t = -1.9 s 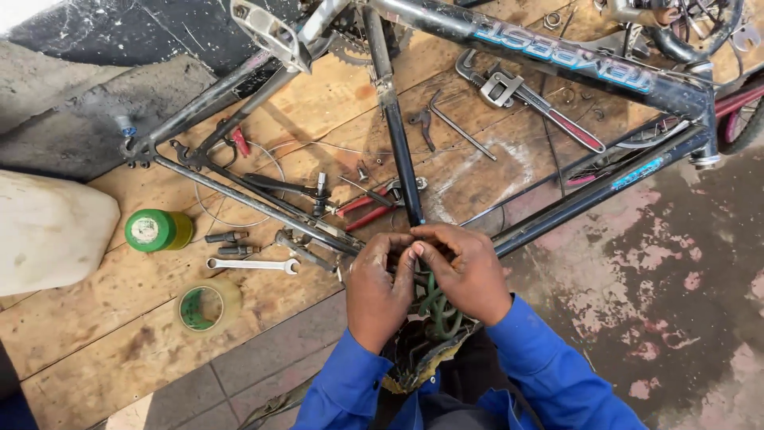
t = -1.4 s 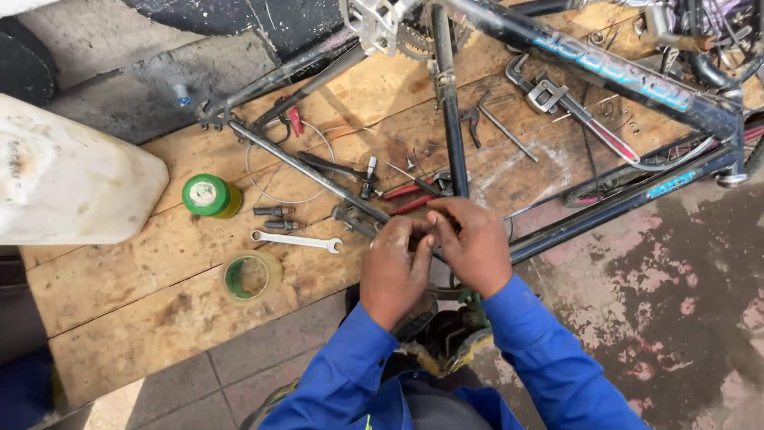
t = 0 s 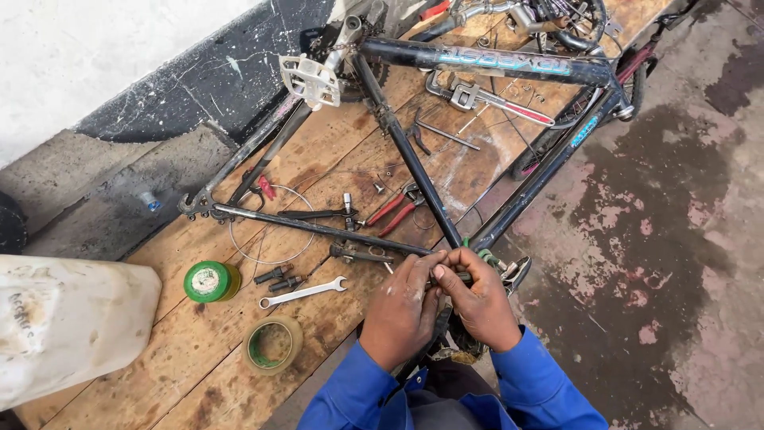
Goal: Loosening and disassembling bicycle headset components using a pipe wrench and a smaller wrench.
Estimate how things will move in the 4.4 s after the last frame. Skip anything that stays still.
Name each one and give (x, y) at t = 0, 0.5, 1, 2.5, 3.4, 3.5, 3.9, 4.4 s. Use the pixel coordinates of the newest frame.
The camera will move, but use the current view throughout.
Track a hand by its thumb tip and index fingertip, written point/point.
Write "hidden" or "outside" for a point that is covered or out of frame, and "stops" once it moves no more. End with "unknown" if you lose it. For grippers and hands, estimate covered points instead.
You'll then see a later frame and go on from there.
small dark cylindrical metal part: hidden (493, 281) (631, 264) (707, 32) hidden hidden hidden hidden
left hand: (438, 286)/(442, 255) (498, 289)/(474, 303) (626, 271)/(609, 272) (720, 28)/(705, 45) (674, 38)/(673, 46) (672, 37)/(665, 50) (675, 40)/(661, 58) (674, 37)/(660, 57)
right hand: (438, 268)/(438, 278) (501, 285)/(497, 295) (636, 271)/(620, 259) (713, 29)/(703, 27) (682, 26)/(675, 27) (679, 26)/(672, 27) (676, 31)/(668, 32) (670, 38)/(661, 36)

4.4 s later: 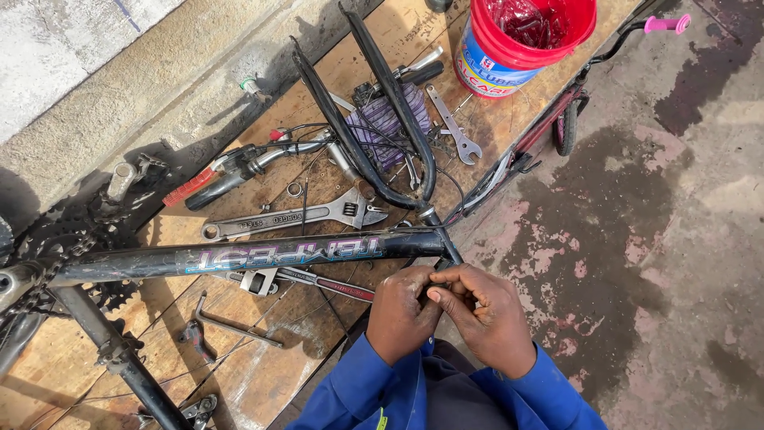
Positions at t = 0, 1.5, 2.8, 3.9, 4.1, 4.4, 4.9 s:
small silver open-end wrench: (413, 172) (413, 172) (413, 172) (437, 181) (439, 187) (443, 195) (458, 210)
left hand: (444, 284)/(438, 296) (277, 298)/(265, 311) (410, 206)/(414, 198) (411, 199)/(415, 195) (411, 201)/(416, 195) (411, 201)/(416, 194) (418, 199)/(417, 195)
right hand: (434, 292)/(432, 278) (453, 209)/(456, 218) (434, 190)/(437, 193) (445, 193)/(450, 183) (440, 197)/(448, 193) (449, 214)/(461, 209) (471, 233)/(470, 242)

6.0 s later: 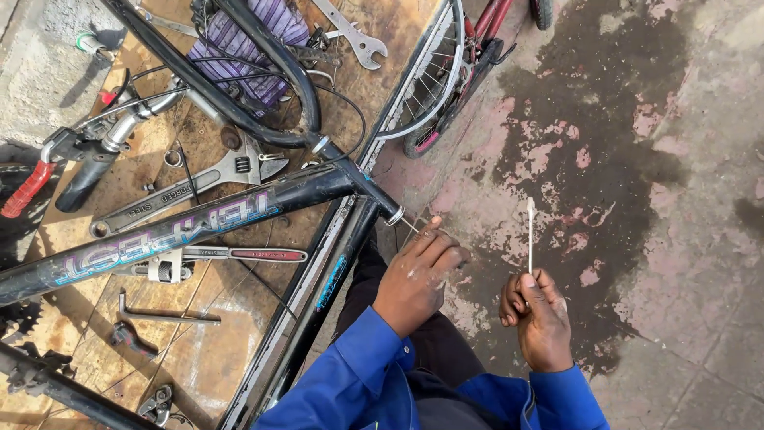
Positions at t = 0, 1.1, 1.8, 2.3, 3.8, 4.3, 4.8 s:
small dark cylindrical metal part: hidden (454, 245) (454, 247) (457, 244) (474, 234) (472, 233) (463, 230)
small silver open-end wrench: (530, 241) (488, 278) (494, 261) (465, 258) (482, 252) (575, 272) (522, 246)
left hand: (430, 266)/(465, 258) (431, 266)/(456, 240) (426, 251)/(457, 240) (435, 245)/(457, 238) (434, 242)/(469, 224) (438, 236)/(466, 227) (433, 244)/(462, 227)
right hand: (527, 275)/(526, 300) (465, 310)/(461, 321) (476, 300)/(473, 308) (461, 294)/(458, 304) (491, 286)/(482, 308) (528, 289)/(505, 298) (502, 283)/(488, 298)

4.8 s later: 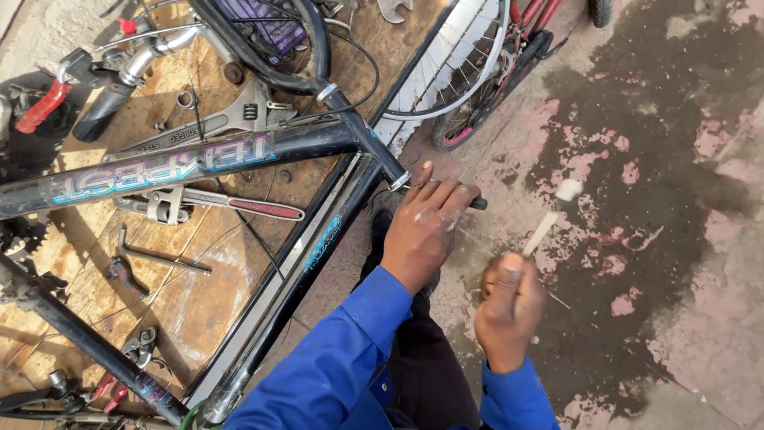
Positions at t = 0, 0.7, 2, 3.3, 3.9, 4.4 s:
small dark cylindrical metal part: (477, 203) (418, 253) hidden hidden hidden hidden
small silver open-end wrench: (544, 227) (489, 257) (257, 189) (158, 111) stops
thin metal pin: (408, 188) hidden hidden (243, 128) hidden hidden
left hand: (442, 216)/(476, 200) (431, 262)/(437, 256) (165, 149)/(212, 138) (188, 142)/(210, 145) (247, 229)/(247, 229) (204, 245)/(186, 253)
right hand: (514, 267)/(497, 285) (473, 291)/(470, 312) (229, 199)/(255, 210) (232, 148)/(249, 156) (254, 216)/(257, 197) (257, 234)/(251, 208)

